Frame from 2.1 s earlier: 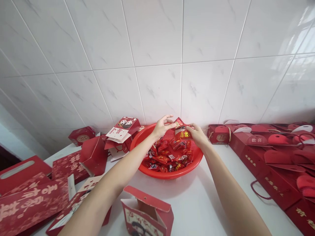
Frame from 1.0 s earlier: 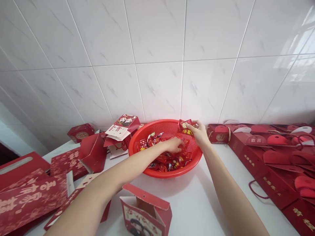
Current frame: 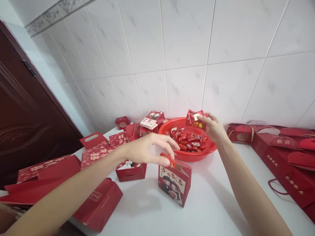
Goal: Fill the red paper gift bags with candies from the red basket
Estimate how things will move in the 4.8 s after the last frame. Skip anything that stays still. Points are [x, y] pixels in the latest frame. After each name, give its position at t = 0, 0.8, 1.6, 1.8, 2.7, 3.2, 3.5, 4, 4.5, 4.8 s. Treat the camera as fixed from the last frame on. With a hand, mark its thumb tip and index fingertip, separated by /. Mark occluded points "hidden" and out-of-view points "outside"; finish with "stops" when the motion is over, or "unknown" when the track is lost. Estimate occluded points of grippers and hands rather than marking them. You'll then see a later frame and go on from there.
red gift bag with cartoon wedding couple: [174, 183] [176, 175] [175, 174] [175, 175] [174, 174] [175, 175] [175, 175] [175, 175] [174, 171] [174, 167]
handful of red and gold wrapped candies: [195, 119] [183, 131] [175, 145] [173, 150] [179, 150] [171, 156] [173, 159] hidden hidden hidden
left hand: [171, 163]/[174, 163] [171, 153]/[174, 153] [172, 168]/[176, 148] [173, 169]/[177, 153] [164, 162]/[171, 149] [166, 168]/[172, 150] [165, 170]/[174, 147] [165, 168]/[173, 149] [161, 157]/[171, 140] [161, 153]/[167, 144]
right hand: [197, 116]/[201, 116] [185, 128]/[189, 122] [170, 148]/[176, 142] [167, 151]/[173, 145] [178, 147]/[179, 149] [171, 151]/[172, 151] [177, 154]/[176, 156] [173, 156]/[168, 152] [180, 157]/[173, 141] [182, 153]/[183, 151]

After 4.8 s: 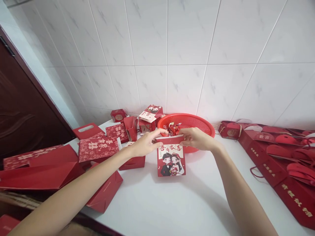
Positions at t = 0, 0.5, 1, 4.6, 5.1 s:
left hand: [162, 142]/[168, 135] [166, 147]/[162, 148] [166, 142]/[165, 144] unknown
right hand: [182, 143]/[182, 142] [176, 149]/[183, 146] [179, 146]/[184, 146] outside unknown

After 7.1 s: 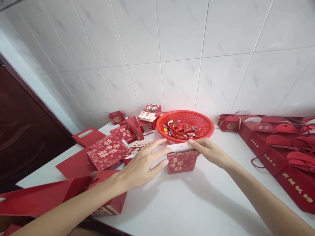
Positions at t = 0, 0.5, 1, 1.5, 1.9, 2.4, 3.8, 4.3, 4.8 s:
left hand: [165, 159]/[171, 151] [176, 147]/[179, 145] [178, 144]/[182, 140] [184, 139]/[184, 137] [181, 144]/[184, 139] [192, 123]/[190, 120] [185, 113]/[189, 115] [192, 122]/[191, 118] [191, 118]/[189, 115]
right hand: [187, 140]/[188, 155] [186, 142]/[197, 151] [198, 121]/[197, 126] [194, 118]/[193, 119] [194, 119]/[193, 119] [193, 116]/[192, 118] [193, 121]/[194, 117] stops

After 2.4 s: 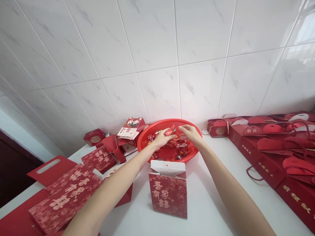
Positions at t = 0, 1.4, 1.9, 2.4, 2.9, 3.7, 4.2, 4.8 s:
handful of red candy packets: [170, 132] [169, 132] [176, 134] [175, 132] [175, 132] [175, 132] [177, 129] [178, 128]
left hand: [178, 136]/[176, 132] [170, 126]/[174, 127] [177, 136]/[176, 130] [176, 131]/[174, 128] [176, 131]/[173, 127] [173, 128]/[172, 127] [163, 132]/[163, 131] [160, 135]/[159, 135]
right hand: [178, 128]/[178, 130] [179, 134]/[180, 129] [180, 133]/[180, 128] [177, 133]/[179, 131] [175, 131]/[177, 128] [174, 132]/[178, 129] [176, 129]/[177, 128] [177, 128]/[180, 129]

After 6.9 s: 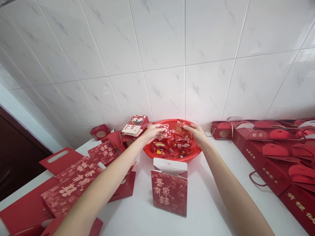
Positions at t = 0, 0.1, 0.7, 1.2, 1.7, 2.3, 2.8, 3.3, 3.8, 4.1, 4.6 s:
handful of red candy packets: [182, 127] [182, 127] [182, 127] [179, 125] [175, 125] [165, 132] [173, 137] [171, 152] [172, 154] [173, 163] [172, 178]
red and white wrapped candy: [165, 131] [165, 131] [164, 131] [161, 132] [158, 138] hidden hidden hidden hidden hidden hidden
left hand: [168, 130]/[165, 130] [168, 129]/[166, 128] [170, 128]/[166, 131] [165, 134]/[163, 128] [162, 144]/[160, 128] [160, 151]/[155, 127] [161, 166]/[165, 167] [161, 180]/[167, 170] [161, 180]/[165, 163] [162, 180]/[167, 171] [162, 180]/[167, 162]
right hand: [182, 125]/[181, 127] [182, 125]/[181, 127] [181, 125]/[182, 127] [180, 122]/[179, 123] [175, 122]/[175, 124] [165, 131]/[166, 129] [169, 138]/[173, 134] [163, 154]/[162, 147] [165, 156]/[169, 154] [165, 163]/[167, 165] [165, 163]/[165, 164]

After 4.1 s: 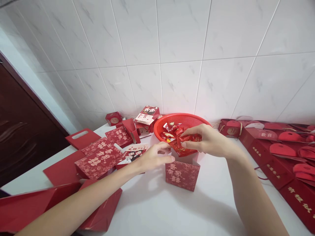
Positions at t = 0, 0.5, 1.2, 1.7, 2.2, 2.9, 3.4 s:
red floral gift bag with gold characters: [183, 172] [183, 170] [184, 172] [184, 168] [178, 162] [178, 163] [179, 166]
handful of red candy packets: [185, 147] [183, 160] [182, 175] hidden hidden hidden hidden
left hand: [176, 158]/[180, 154] [175, 160]/[178, 147] [172, 178]/[179, 155] [177, 165]/[180, 151] [169, 151]/[173, 138] [168, 150]/[169, 146] [171, 157]/[171, 157]
right hand: [182, 144]/[182, 147] [181, 145]/[180, 146] [186, 139]/[178, 137] [185, 147]/[175, 144] [189, 149]/[181, 135] [187, 147]/[189, 149] [188, 150]/[189, 153]

